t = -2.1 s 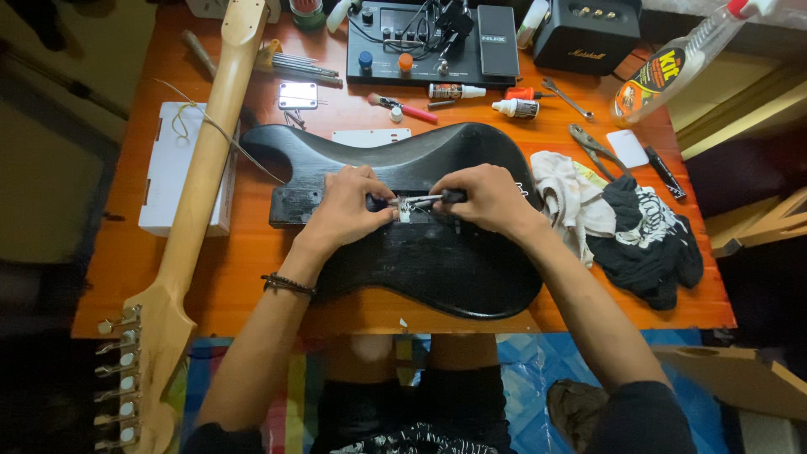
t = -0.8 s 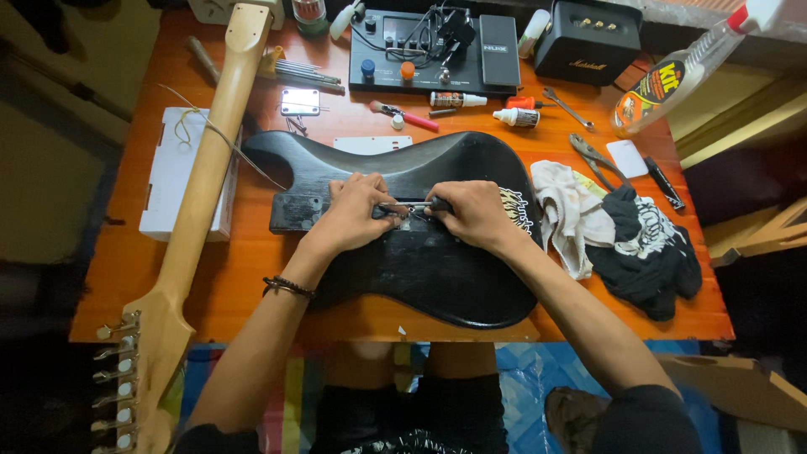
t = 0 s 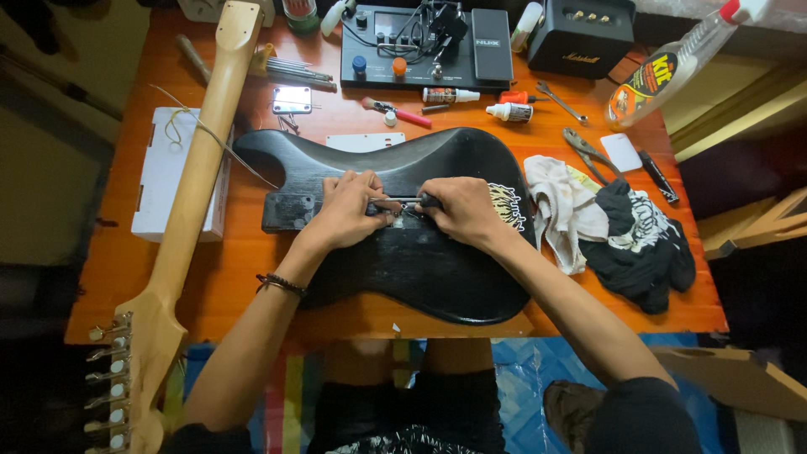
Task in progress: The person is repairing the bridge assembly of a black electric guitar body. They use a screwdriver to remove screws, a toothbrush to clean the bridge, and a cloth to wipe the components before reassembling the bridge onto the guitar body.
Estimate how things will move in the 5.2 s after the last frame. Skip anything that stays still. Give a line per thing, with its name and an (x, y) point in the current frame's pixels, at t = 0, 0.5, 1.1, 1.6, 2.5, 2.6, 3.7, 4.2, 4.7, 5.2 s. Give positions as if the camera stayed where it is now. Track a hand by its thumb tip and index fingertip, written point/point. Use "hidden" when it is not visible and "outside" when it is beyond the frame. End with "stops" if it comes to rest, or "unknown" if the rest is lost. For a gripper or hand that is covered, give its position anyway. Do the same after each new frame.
black-handled screwdriver: (426, 201) (423, 200) (430, 196) (538, 188) (575, 197) (572, 204) hidden hidden hidden hidden
metal tremolo spring: (435, 107) (435, 107) (435, 107) (435, 107) (435, 107) (435, 107) (435, 107) (435, 107) (432, 115) (424, 159)
left hand: (392, 223)/(390, 216) (390, 220)/(394, 211) (393, 221)/(394, 211) (392, 216)/(400, 207) (400, 215)/(405, 203) (403, 218)/(406, 206) (403, 218)/(412, 214) (384, 178)/(370, 188) (374, 171)/(378, 158) (423, 176)/(423, 155)
right hand: (423, 204)/(427, 205) (422, 207)/(428, 205) (416, 203)/(419, 198) (508, 195)/(512, 182) (561, 205)/(570, 190) (558, 206)/(566, 193) (574, 201)/(587, 187) (492, 128)/(498, 131) (437, 117)/(437, 111) (426, 148)/(424, 136)

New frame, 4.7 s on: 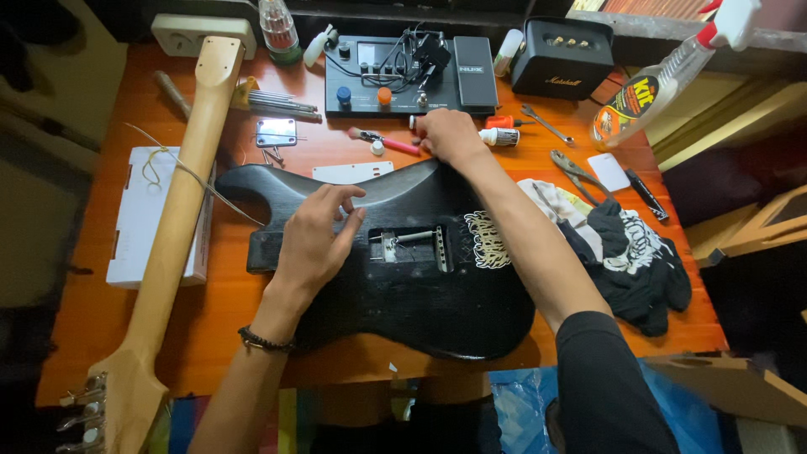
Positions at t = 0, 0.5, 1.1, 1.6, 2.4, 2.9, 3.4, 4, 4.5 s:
metal tremolo spring: (417, 141) (414, 196) (421, 239) (373, 230) (365, 234) (366, 234) (412, 230) (441, 236) (447, 248)
yellow toothbrush: hidden hidden hidden hidden hidden hidden (519, 200) (454, 238) (439, 269)
white cloth: (555, 206) (555, 206) (555, 206) (557, 238) (552, 242) (562, 245) (574, 243) stops
left hand: (360, 208)/(363, 193) (410, 214)/(410, 190) (403, 248)/(413, 253) (352, 235)/(353, 262) (347, 240)/(353, 266) (352, 242)/(360, 259) (391, 239)/(403, 230) (425, 248)/(427, 238) (427, 262)/(428, 251)
right hand: (422, 142)/(422, 137) (413, 182)/(410, 170) (552, 228)/(548, 227) (548, 210)/(545, 203) (550, 214)/(543, 214) (541, 204)/(549, 197) (509, 212)/(509, 187) (448, 257)/(439, 264) (453, 265)/(449, 283)

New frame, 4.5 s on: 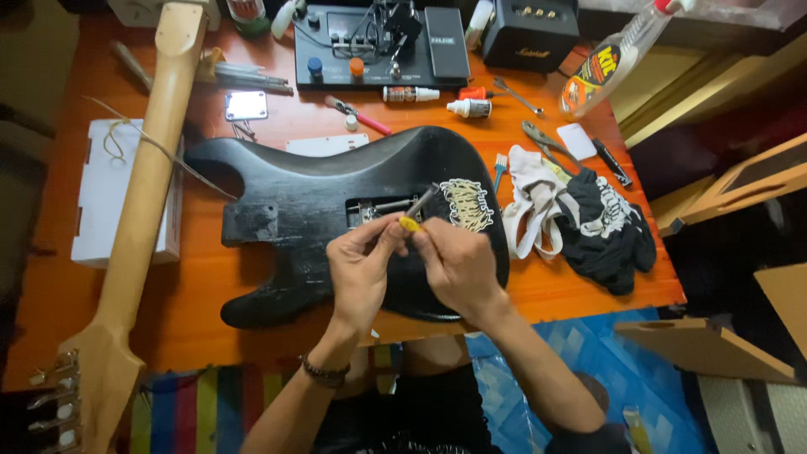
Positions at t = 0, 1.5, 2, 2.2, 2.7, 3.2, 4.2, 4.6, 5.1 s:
metal tremolo spring: (421, 203) (417, 209) (412, 194) (401, 183) (388, 165) (394, 181) (396, 193) (398, 183) (397, 194)
yellow toothbrush: (415, 228) (416, 232) (417, 204) (407, 203) (398, 182) (408, 182) (412, 188) (403, 202) (414, 191)
left hand: (402, 220)/(403, 210) (398, 229)/(405, 220) (392, 210)/(399, 206) (383, 196)/(387, 192) (378, 187)/(377, 177) (383, 202)/(380, 192) (390, 210)/(397, 206) (386, 210)/(393, 206) (387, 207)/(378, 206)
right hand: (428, 223)/(425, 242) (425, 228)/(437, 239) (420, 211)/(427, 218) (415, 201)/(417, 209) (408, 192)/(397, 185) (422, 191)/(411, 186) (424, 204)/(414, 199) (412, 210)/(408, 201) (422, 215)/(414, 206)

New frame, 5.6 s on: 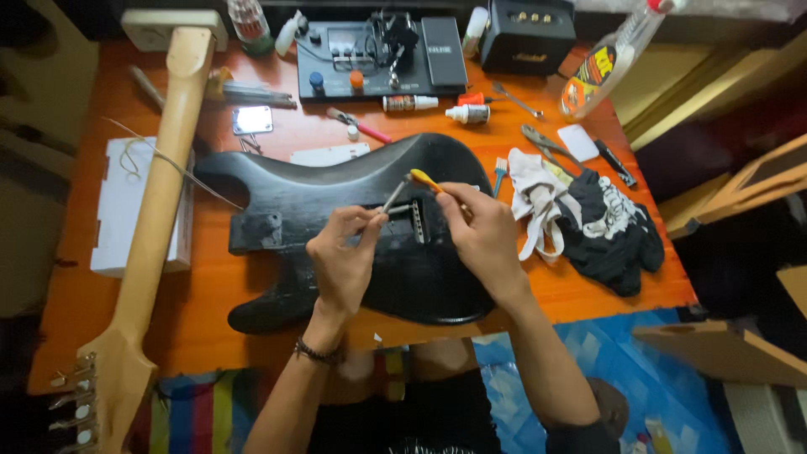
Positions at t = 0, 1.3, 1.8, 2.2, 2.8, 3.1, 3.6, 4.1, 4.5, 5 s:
metal tremolo spring: (395, 195) (373, 201) (390, 196) (398, 200) (395, 205) (394, 206) (394, 209) (391, 210) (392, 209) (388, 215)
yellow toothbrush: (430, 184) (421, 193) (401, 214) (410, 212) (415, 203) (409, 211) (402, 225) (409, 210) (402, 226) (420, 209)
left hand: (384, 211)/(376, 211) (374, 204)/(382, 200) (381, 222)/(395, 198) (385, 227)/(399, 203) (384, 227)/(394, 206) (384, 229)/(393, 208) (386, 226)/(394, 209) (379, 223)/(387, 206) stops
right hand: (438, 194)/(432, 184) (423, 209)/(408, 207) (418, 218)/(406, 210) (428, 219)/(418, 211) (426, 224)/(418, 217) (427, 220)/(418, 211) (424, 230)/(415, 219) (427, 229)/(416, 216) (422, 232)/(414, 225) (429, 229)/(421, 222)

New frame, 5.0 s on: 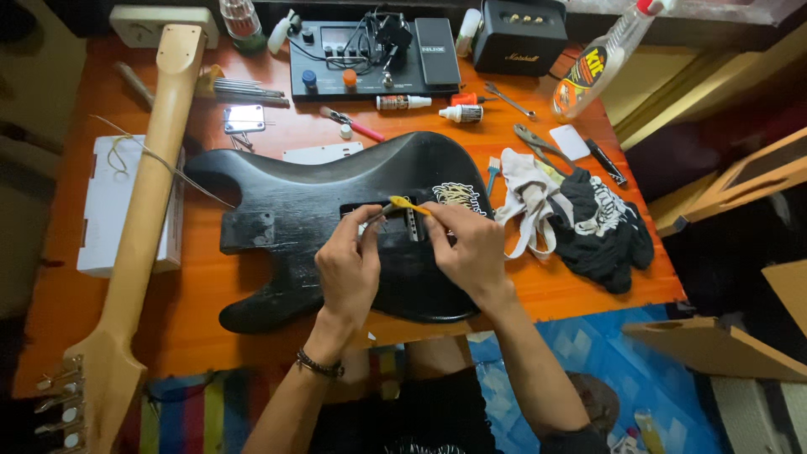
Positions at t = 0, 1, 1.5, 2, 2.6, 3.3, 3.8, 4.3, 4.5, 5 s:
yellow toothbrush: (414, 207) (397, 228) (400, 215) (414, 207) (410, 222) (400, 217) (420, 210) (424, 201) (419, 203) (425, 200)
left hand: (374, 225)/(381, 210) (382, 223)/(379, 203) (375, 223)/(374, 205) (375, 221)/(374, 206) (374, 210)/(374, 205) (382, 219)/(385, 192) (386, 225)/(386, 204) (385, 225)/(389, 210) stops
right hand: (423, 228)/(415, 221) (417, 238)/(409, 229) (411, 232)/(404, 223) (420, 231)/(414, 222) (420, 237)/(402, 232) (417, 226)/(405, 218) (426, 226)/(413, 219) (433, 223)/(427, 221) (430, 222)/(424, 223) (433, 221)/(427, 218)

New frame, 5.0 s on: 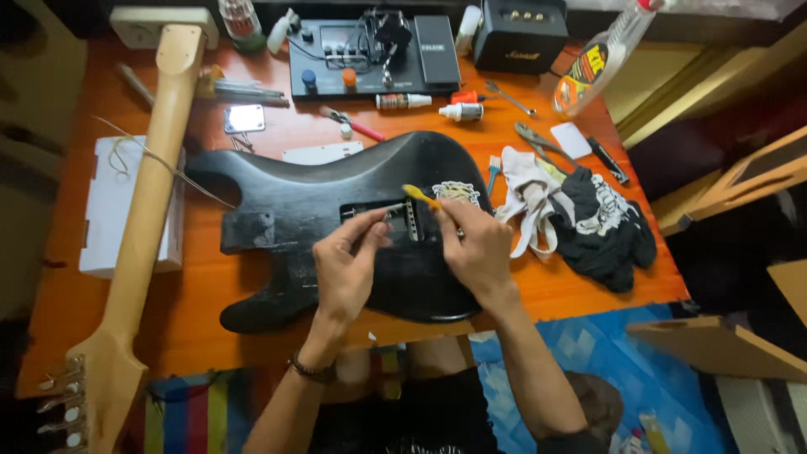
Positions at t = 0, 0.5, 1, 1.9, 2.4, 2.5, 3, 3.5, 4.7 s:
metal tremolo spring: (386, 218) (384, 221) (380, 218) (370, 213) (369, 216) (371, 215) (342, 209) (345, 210) (388, 207)
yellow toothbrush: (425, 199) (418, 209) (436, 201) (426, 212) (431, 231) (428, 209) (484, 194) (501, 188) (504, 209)
left hand: (380, 223)/(385, 210) (382, 226)/(386, 214) (374, 227)/(378, 215) (363, 219)/(369, 210) (362, 220)/(367, 209) (363, 219)/(367, 205) (336, 212)/(341, 194) (341, 207)/(341, 197) (380, 218)/(374, 203)
right hand: (433, 220)/(427, 217) (435, 222)/(429, 221) (445, 214)/(441, 210) (442, 227)/(440, 225) (446, 239)/(441, 234) (440, 226)/(434, 221) (492, 208)/(489, 202) (507, 195)/(503, 187) (409, 221)/(402, 217)

